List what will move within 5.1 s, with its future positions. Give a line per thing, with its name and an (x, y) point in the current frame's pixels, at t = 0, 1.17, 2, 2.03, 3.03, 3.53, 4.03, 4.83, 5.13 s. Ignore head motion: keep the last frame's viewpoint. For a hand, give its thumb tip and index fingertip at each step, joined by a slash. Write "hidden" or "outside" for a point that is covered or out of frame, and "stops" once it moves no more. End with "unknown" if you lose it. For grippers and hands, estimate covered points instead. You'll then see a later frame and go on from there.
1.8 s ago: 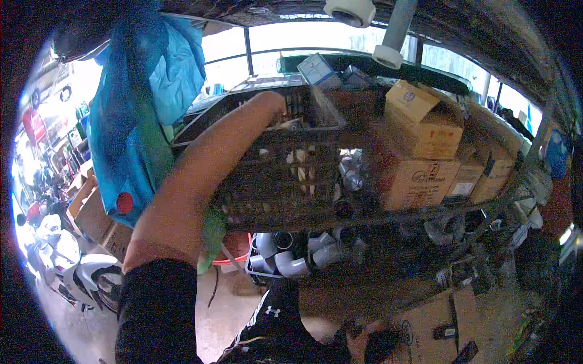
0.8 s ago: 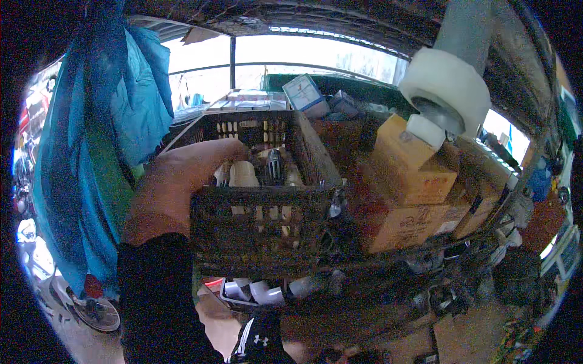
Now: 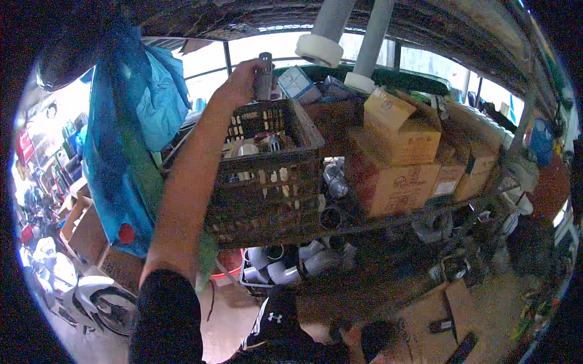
grey slotted plastic foot valve: (263, 76) (308, 285) (317, 304) (317, 304) (318, 302) (314, 303) (310, 304) stops
dark rusty metal pump part: (375, 337) (330, 324) (311, 331) (310, 331) (331, 316) stops
left hand: (263, 67)/(270, 74) (313, 293)/(309, 276) (309, 309)/(325, 294) (310, 310)/(325, 293) (313, 305)/(326, 285) (311, 303)/(321, 283) (311, 305)/(316, 284) (297, 301)/(314, 281) (302, 307)/(311, 286)
right hand: (337, 330)/(354, 319) (320, 316)/(328, 298) (302, 327)/(322, 303) (302, 325)/(323, 302) (305, 320)/(336, 300) (307, 320)/(327, 302) (302, 324)/(329, 303) (304, 324)/(326, 307) (303, 323)/(322, 305)

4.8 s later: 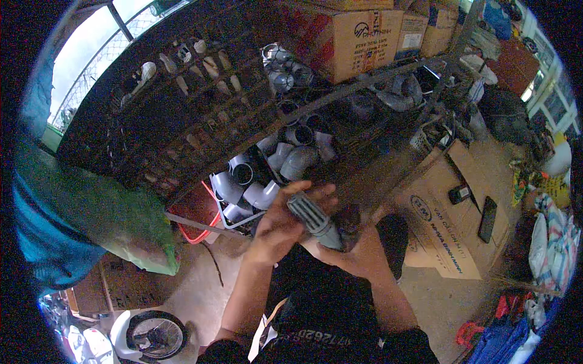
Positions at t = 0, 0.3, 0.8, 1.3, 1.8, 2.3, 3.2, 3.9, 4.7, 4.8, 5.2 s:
grey slotted plastic foot valve: (315, 221) (313, 220) (313, 215) (310, 211) (308, 213) (306, 214) (320, 213) (323, 210) (327, 207) stops
dark rusty metal pump part: (347, 225) (347, 226) (349, 225) (348, 229) (347, 230) (346, 231) (354, 228) (349, 226) (341, 247) (341, 251) (336, 259)
left hand: (298, 223)/(308, 182) (308, 227)/(305, 192) (314, 222)/(303, 182) (326, 230)/(310, 190) (323, 231)/(307, 194) (321, 232)/(310, 197) (328, 237)/(316, 195) (324, 233)/(317, 198) (332, 233)/(324, 198) (333, 232)/(324, 198) (329, 228)/(326, 203)

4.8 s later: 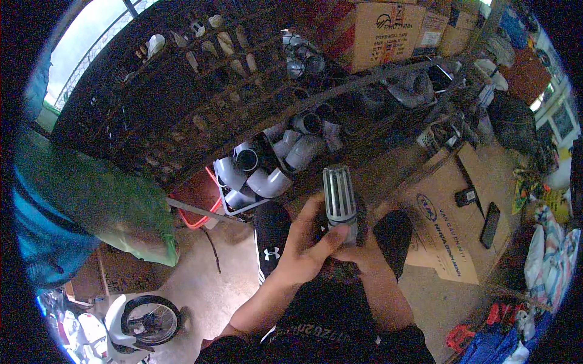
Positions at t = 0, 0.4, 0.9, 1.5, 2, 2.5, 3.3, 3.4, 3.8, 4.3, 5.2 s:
grey slotted plastic foot valve: (340, 201) (343, 199) (342, 201) (327, 207) (318, 212) (298, 220) (309, 212) (305, 213) (275, 195) (265, 198) (277, 211)
dark rusty metal pump part: (350, 248) (344, 256) (340, 261) (333, 262) (348, 225) (336, 230) (349, 222) (343, 225) (348, 225) (367, 222) (336, 242)
left hand: (346, 230)/(338, 193) (342, 225)/(338, 198) (338, 219)/(336, 194) (325, 218)/(324, 185) (311, 216)/(307, 183) (303, 220)/(294, 184) (294, 220)/(301, 185) (297, 219)/(297, 186) (271, 201)/(282, 185) (255, 195)/(276, 187) (264, 209)/(286, 206)
right hand: (326, 256)/(340, 202) (331, 252)/(336, 208) (335, 250)/(333, 214) (329, 253)/(324, 218) (320, 244)/(333, 214) (311, 248)/(325, 217) (318, 242)/(332, 209) (313, 247)/(325, 216) (316, 246)/(329, 216) (342, 231)/(362, 203) (341, 233)/(338, 230)

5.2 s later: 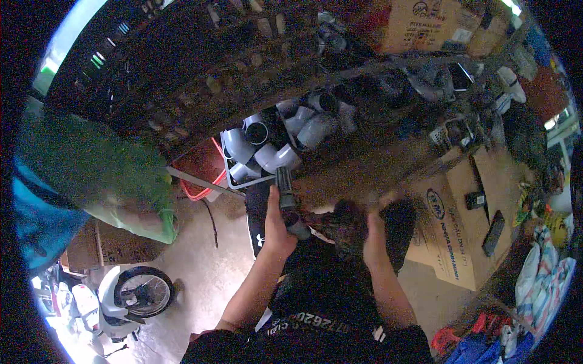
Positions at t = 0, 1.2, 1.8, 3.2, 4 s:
grey slotted plastic foot valve: (285, 189) (332, 210) (321, 209) (321, 208) hidden
dark rusty metal pump part: (344, 228) (367, 216) (351, 225) (360, 233) (361, 229)
left hand: (272, 186)/(296, 185) (337, 219)/(338, 211) (330, 222)/(331, 217) (321, 211)/(329, 214) (342, 233)/(345, 228)
right hand: (351, 220)/(346, 216) (364, 210)/(365, 198) (341, 228)/(346, 211) (369, 216)/(369, 202) (351, 232)/(354, 228)

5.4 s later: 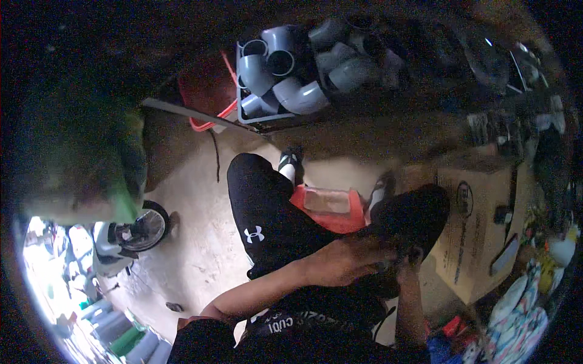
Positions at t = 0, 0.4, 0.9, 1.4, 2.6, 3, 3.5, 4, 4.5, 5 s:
dark rusty metal pump part: (390, 266) (384, 246) (387, 235) (334, 235) (223, 228) (222, 225) (222, 229) (220, 228) (218, 228) (216, 227)
left hand: (375, 273)/(394, 250) (372, 254)/(374, 230) (379, 246)/(379, 222) (279, 234)/(287, 218) (236, 248)/(236, 246) (237, 248)/(237, 247) (286, 217)/(286, 215) (309, 202)/(312, 200) (324, 201)/(326, 199) (263, 210)/(263, 211)
right hand: (389, 259)/(408, 242) (379, 256)/(400, 239) (378, 242)/(386, 228) (322, 253)/(323, 222) (211, 233)/(216, 203) (207, 232)/(218, 197) (211, 237)/(219, 207) (213, 237)/(216, 212) (223, 223)/(225, 199) (216, 234)/(217, 209)

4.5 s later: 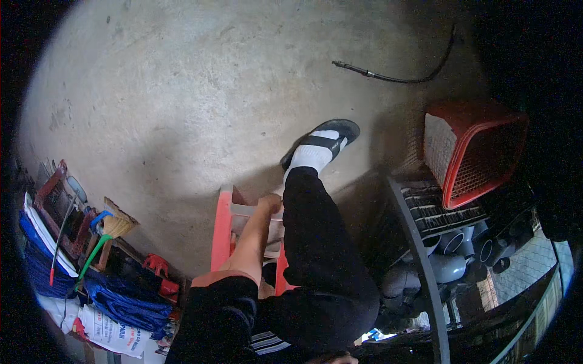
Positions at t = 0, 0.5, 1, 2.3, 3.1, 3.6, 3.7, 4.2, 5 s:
small metal spring: hidden (272, 173) outside hidden hidden hidden hidden hidden outside
left hand: (280, 209)/(281, 206) (275, 172)/(273, 166) outside outside outside outside outside outside outside
right hand: (313, 362)/(341, 336) outside/(332, 349) outside outside outside outside outside outside outside

